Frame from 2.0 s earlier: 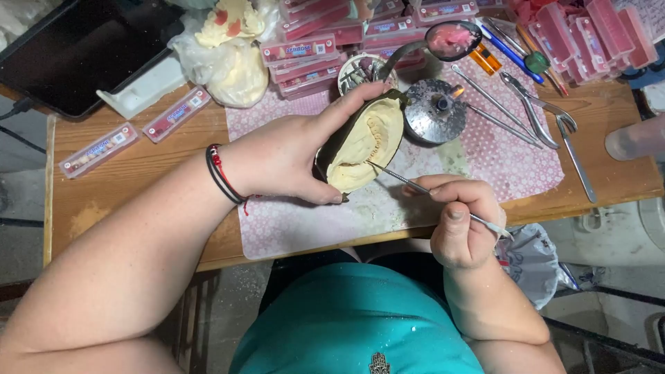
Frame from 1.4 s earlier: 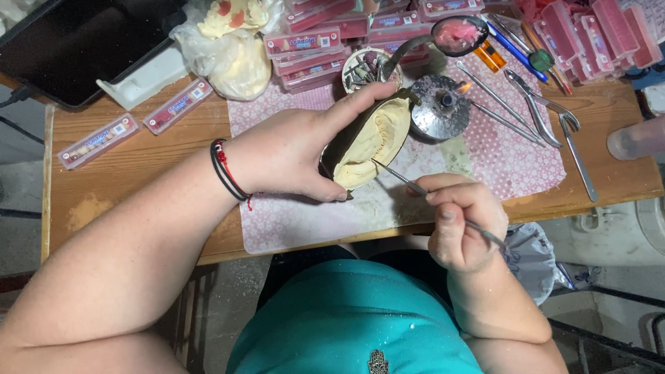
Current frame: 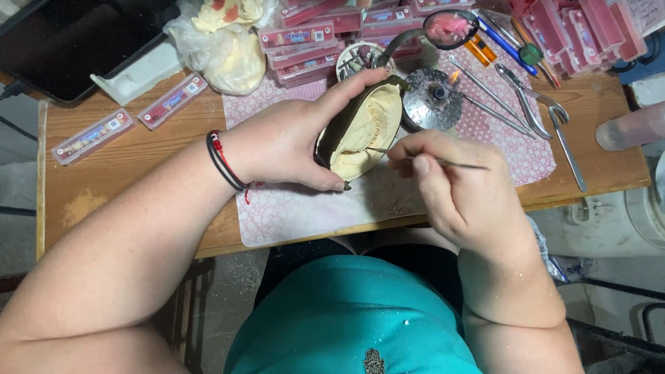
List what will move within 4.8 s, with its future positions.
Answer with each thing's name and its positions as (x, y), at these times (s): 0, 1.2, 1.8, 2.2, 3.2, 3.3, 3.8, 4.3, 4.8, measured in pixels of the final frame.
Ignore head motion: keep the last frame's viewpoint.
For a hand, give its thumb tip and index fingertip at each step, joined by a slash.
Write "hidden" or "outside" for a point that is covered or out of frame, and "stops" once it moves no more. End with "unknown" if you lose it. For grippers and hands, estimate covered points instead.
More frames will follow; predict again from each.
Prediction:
metal wax carving tool: (428, 159) (440, 183) (442, 177) (442, 178) (416, 209) (413, 211) (420, 209) stops
left hand: (340, 187)/(382, 70) (328, 188)/(381, 74) (327, 186)/(382, 78) (327, 187)/(383, 79) (329, 188)/(388, 87) (328, 188)/(388, 89) (326, 188)/(386, 87) (326, 185)/(386, 88) (325, 184)/(386, 93)
right hand: (418, 153)/(394, 161) (446, 185)/(426, 173) (448, 179)/(426, 171) (445, 179)/(427, 171) (419, 225)/(402, 205) (415, 228)/(400, 209) (425, 226)/(407, 205) (431, 218)/(410, 199) (427, 221)/(407, 204)

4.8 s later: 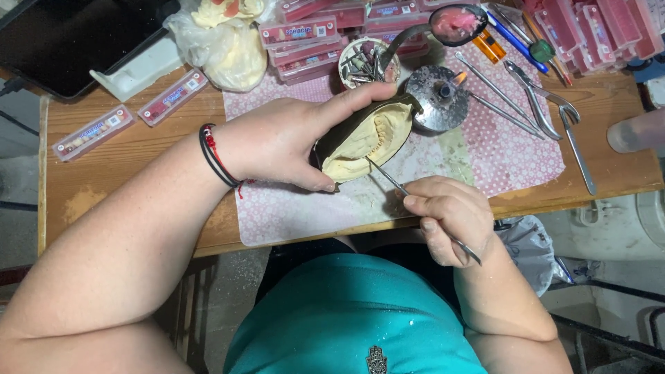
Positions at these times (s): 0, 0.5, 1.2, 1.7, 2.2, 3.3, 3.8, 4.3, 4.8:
metal wax carving tool: (424, 209) (439, 221) (435, 200) (457, 197) (466, 201) (535, 111) stops
left hand: (326, 183)/(390, 90) (326, 182)/(388, 89) (325, 182)/(393, 95) (325, 187)/(385, 85) (328, 188)/(387, 82) (336, 193)/(366, 58) (334, 187)/(370, 68) (340, 185)/(371, 59) (335, 186)/(375, 71)
right hand: (430, 223)/(410, 205) (449, 233)/(425, 220) (440, 206)/(419, 195) (469, 196)/(450, 195) (470, 197)/(450, 195) (561, 99)/(534, 104) (567, 102)/(531, 105) (568, 102)/(532, 106) (562, 103)/(530, 107)

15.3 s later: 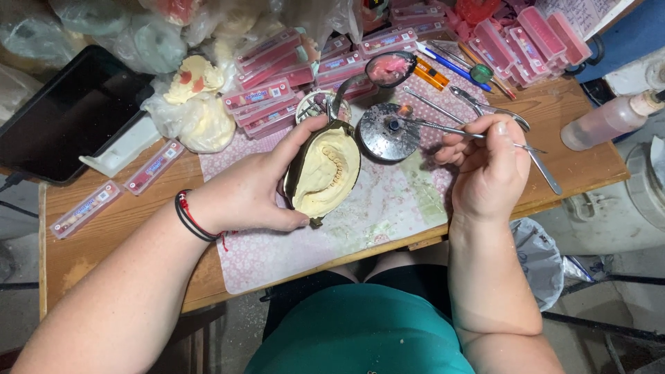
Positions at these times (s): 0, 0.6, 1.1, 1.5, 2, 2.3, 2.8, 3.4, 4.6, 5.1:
metal wax carving tool: (474, 135) (474, 135) (473, 134) (473, 135) (473, 135) (474, 134) (474, 134) (474, 134) (399, 215) (377, 216)
right hand: (497, 124)/(473, 129) (498, 124)/(473, 128) (497, 123)/(473, 128) (497, 124)/(473, 129) (496, 125)/(473, 129) (498, 124)/(473, 128) (498, 124)/(473, 128) (499, 123)/(474, 129) (407, 219)/(397, 213) (364, 212)/(367, 215)

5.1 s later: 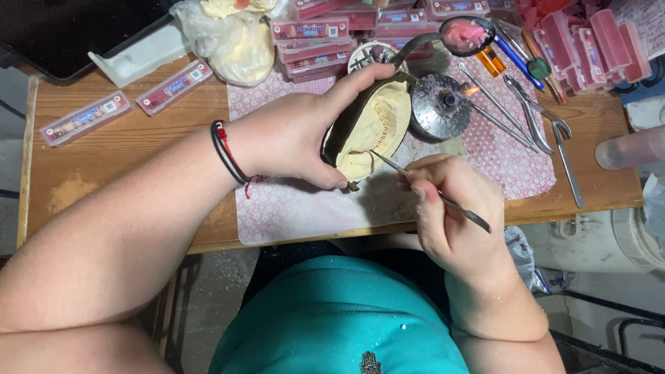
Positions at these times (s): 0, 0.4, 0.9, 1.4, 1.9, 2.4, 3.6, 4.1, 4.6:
metal wax carving tool: (430, 190) (435, 166) (435, 179) (435, 163) (447, 159) (446, 181) (525, 132) stops
left hand: (341, 184)/(389, 69) (344, 184)/(388, 68) (343, 184)/(388, 70) (342, 184)/(389, 70) (340, 185)/(387, 70) (336, 186)/(387, 73) (330, 183)/(378, 75) (334, 185)/(374, 66) (334, 185)/(375, 66)
right hand: (422, 183)/(415, 187) (418, 151)/(407, 170) (417, 167)/(398, 172) (425, 153)/(398, 154) (439, 144)/(410, 149) (447, 184)/(409, 172) (545, 128)/(525, 126) (539, 129)/(517, 124) (552, 129)/(519, 124)

